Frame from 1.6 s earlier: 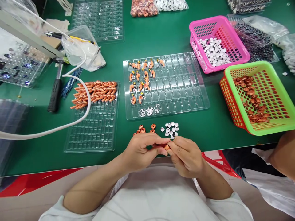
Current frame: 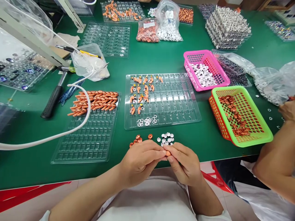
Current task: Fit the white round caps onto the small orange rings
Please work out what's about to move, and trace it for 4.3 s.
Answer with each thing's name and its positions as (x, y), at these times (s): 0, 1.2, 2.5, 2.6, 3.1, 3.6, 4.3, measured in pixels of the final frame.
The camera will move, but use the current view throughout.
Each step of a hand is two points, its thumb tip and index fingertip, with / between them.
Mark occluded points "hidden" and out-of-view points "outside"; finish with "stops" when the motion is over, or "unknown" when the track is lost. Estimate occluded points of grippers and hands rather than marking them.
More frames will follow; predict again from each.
right hand: (170, 157)/(162, 147) (173, 160)/(168, 148) stops

